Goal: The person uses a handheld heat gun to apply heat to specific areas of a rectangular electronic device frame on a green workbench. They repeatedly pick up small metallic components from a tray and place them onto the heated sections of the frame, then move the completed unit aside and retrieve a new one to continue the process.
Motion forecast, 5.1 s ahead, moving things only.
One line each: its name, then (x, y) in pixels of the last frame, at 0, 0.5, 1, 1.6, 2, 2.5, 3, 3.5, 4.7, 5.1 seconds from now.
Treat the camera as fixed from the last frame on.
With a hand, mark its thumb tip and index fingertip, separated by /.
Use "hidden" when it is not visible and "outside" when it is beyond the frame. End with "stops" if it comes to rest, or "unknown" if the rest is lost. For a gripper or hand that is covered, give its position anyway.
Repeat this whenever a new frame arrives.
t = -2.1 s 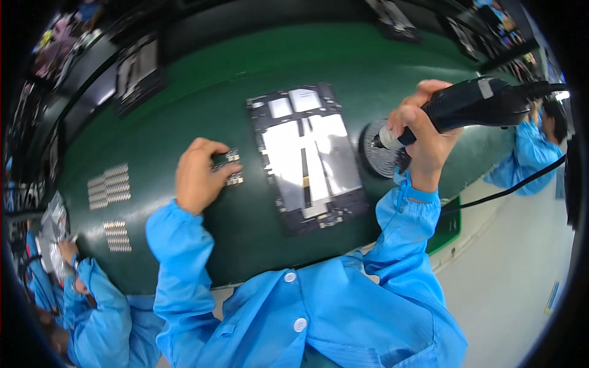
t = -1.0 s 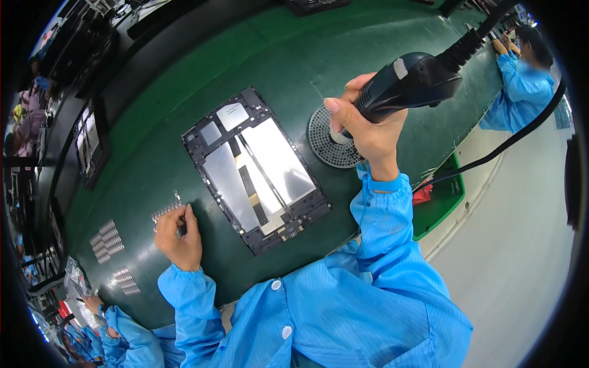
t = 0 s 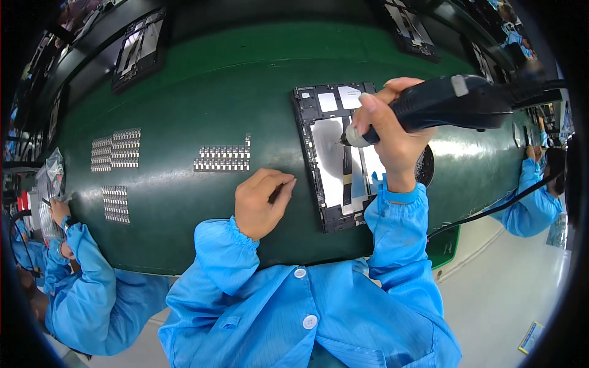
black corded handheld electric tool: (433, 106) (417, 92) (400, 85) (379, 77) (466, 116) (428, 138) (408, 140) (394, 151) (457, 138) (453, 143)
black tablet frame with silver panels: (342, 156) (342, 156) (342, 156) (342, 156) (350, 153) (271, 24) (230, 25) stops
black tablet frame with silver panels: (410, 28) (410, 28) (410, 28) (410, 28) (410, 28) (410, 28) (410, 28) (409, 17) (329, 124) (331, 144)
left hand: (290, 183)/(288, 178) (281, 179)/(287, 170) (280, 180)/(292, 172) (278, 182)/(289, 175) (343, 242)/(351, 222) (263, 62)/(258, 47) (337, 95)/(340, 77) (354, 50)/(365, 20) (312, 199)/(322, 179) (264, 179)/(263, 165)
right hand: (364, 97)/(388, 82) (336, 94)/(359, 73) unknown

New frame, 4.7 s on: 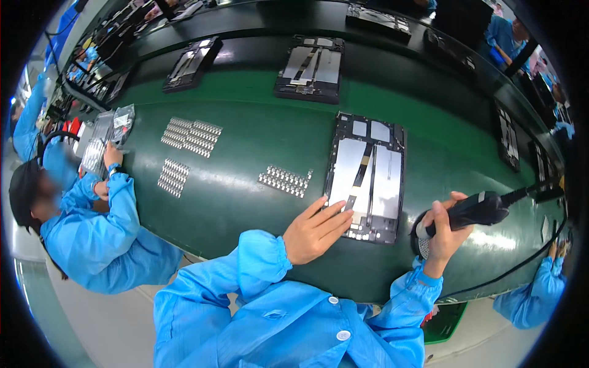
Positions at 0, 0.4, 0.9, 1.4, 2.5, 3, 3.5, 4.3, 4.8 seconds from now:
black corded handheld electric tool: (467, 213) (463, 217) (464, 215) (486, 212) (481, 212) (476, 206) (476, 204) (471, 208) (474, 213)
black tablet frame with silver panels: (365, 178) (363, 195) stops
left hand: (333, 234)/(346, 220) (301, 204)/(305, 192) (275, 202)/(283, 187) (317, 258)/(330, 228) (346, 120)/(347, 113) (315, 163)/(320, 156) (318, 178)/(317, 170) outside outside
right hand: (437, 202)/(453, 192) (433, 201)/(450, 194) (427, 198)/(446, 193) (457, 191)/(473, 191) (447, 190)/(460, 186) (444, 188)/(457, 186) (441, 185)/(454, 183) (446, 189)/(461, 186) (448, 191)/(463, 190)

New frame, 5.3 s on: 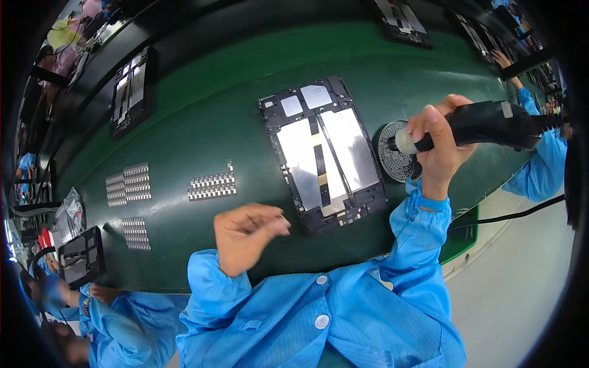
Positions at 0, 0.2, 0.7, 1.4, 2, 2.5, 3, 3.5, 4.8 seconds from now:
black corded handheld electric tool: (471, 126) (444, 111) (434, 104) (438, 120) (420, 118) (389, 135) (385, 139) (330, 78) (426, 92)
left hand: (280, 225)/(279, 214) (246, 202)/(246, 194) (241, 196)/(240, 191) (282, 144)/(278, 137) (289, 174)/(283, 163) (299, 182)/(296, 173) (297, 180)/(291, 168) (281, 144)/(276, 148) (199, 182)/(195, 169)
right hand: (428, 110)/(448, 92) (389, 107)/(411, 86) (374, 104)/(393, 88) (373, 114)/(399, 87) (326, 128)/(354, 91) (281, 155)/(295, 118) (279, 164)/(301, 121) (253, 120)/(262, 85) (314, 114)/(344, 59)

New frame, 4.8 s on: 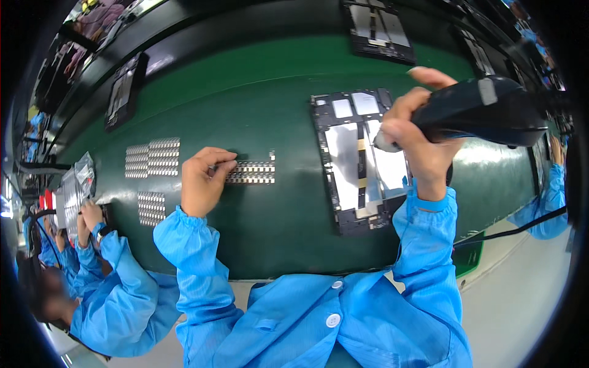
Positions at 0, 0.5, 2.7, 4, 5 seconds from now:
black corded handheld electric tool: (469, 112) (499, 155) (366, 66) (461, 176) (369, 148)
black tablet frame with silver panels: (362, 161) (362, 161) (362, 161) (351, 155) (316, 34)
black tablet frame with silver panels: (379, 30) (379, 30) (379, 30) (379, 30) (291, 23)
left hand: (232, 167)/(231, 153) (260, 171)/(254, 152) (314, 168)/(316, 154) (329, 238)/(341, 212) (263, 70)/(281, 48)
right hand: (380, 115)/(412, 75) (462, 138)/(477, 132) (300, 93)/(315, 72) (387, 174)/(418, 149) (350, 167)/(363, 132)

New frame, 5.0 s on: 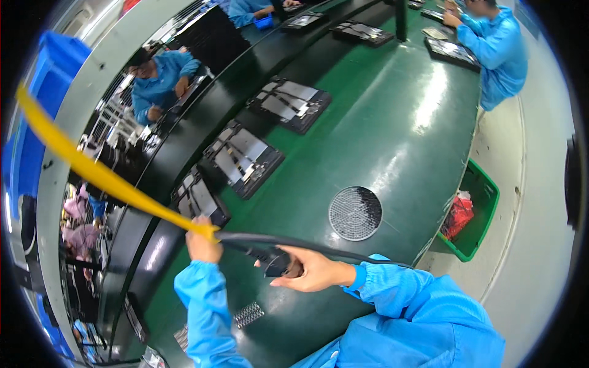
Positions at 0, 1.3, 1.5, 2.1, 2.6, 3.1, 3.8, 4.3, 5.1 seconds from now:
black corded handheld electric tool: (278, 263) (380, 154) (375, 150) (375, 144) (358, 183) (292, 229) (272, 239) (272, 241) (379, 162)
black tablet frame with silver panels: (199, 200) (309, 277) (313, 266) (318, 263) stops
short strip of small metal clips: (248, 315) (248, 315) (248, 315) (248, 315) (248, 315) (248, 315) (248, 315) (248, 315) (264, 302)
left hand: (213, 239)/(209, 218) (328, 334)/(322, 315) (348, 321)/(332, 299) (288, 298)/(288, 293) (281, 291)/(279, 287) (287, 270)/(284, 268) (289, 268)/(285, 269) (287, 268)/(286, 268) (262, 314)/(245, 309)
right hand: (275, 284)/(265, 259) (337, 184)/(346, 167) (335, 178)/(344, 162) (340, 171)/(348, 156) (319, 206)/(326, 178) (268, 267)/(264, 247) (252, 275)/(248, 255) (253, 279)/(250, 264) (345, 185)/(352, 163)

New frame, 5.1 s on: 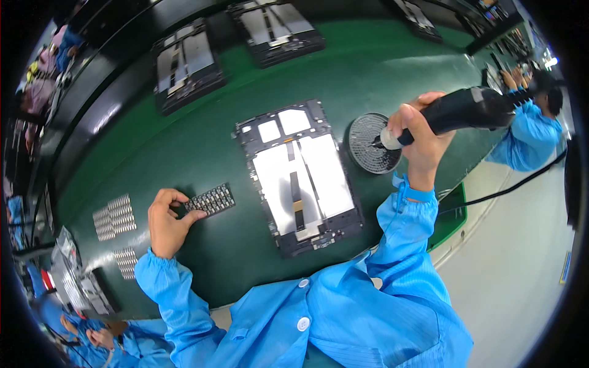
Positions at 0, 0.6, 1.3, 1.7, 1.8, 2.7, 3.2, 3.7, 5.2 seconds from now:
black corded handheld electric tool: (451, 114) (428, 105) (434, 120) (305, 88) (308, 85) (320, 113) (367, 104) (387, 144) (360, 113)
black tablet frame with silver panels: (298, 178) (298, 178) (298, 178) (298, 178) (298, 178) (298, 178) (313, 176) (313, 115) (351, 11)
black tablet frame with silver panels: (274, 29) (274, 29) (274, 29) (274, 29) (274, 29) (274, 29) (274, 29) (274, 29) (192, 72)
short strip of small metal clips: (209, 201) (214, 195) (215, 191) (216, 188) (207, 184) (212, 180) stops
left hand: (200, 215)/(183, 202) (192, 206)/(188, 198) (267, 221)/(267, 216) (232, 193)/(229, 186) (221, 187)/(217, 180) (212, 191)/(218, 181) (320, 252)/(315, 230) (269, 186)/(280, 156) (183, 88)/(183, 62)
right hand: (402, 109)/(421, 95) (373, 105)/(386, 95) (362, 118)/(394, 89) (232, 144)/(243, 111) (235, 141)/(246, 109) (244, 153)/(249, 130) (289, 116)/(314, 87) (313, 157)/(336, 130) (344, 127)/(357, 108)

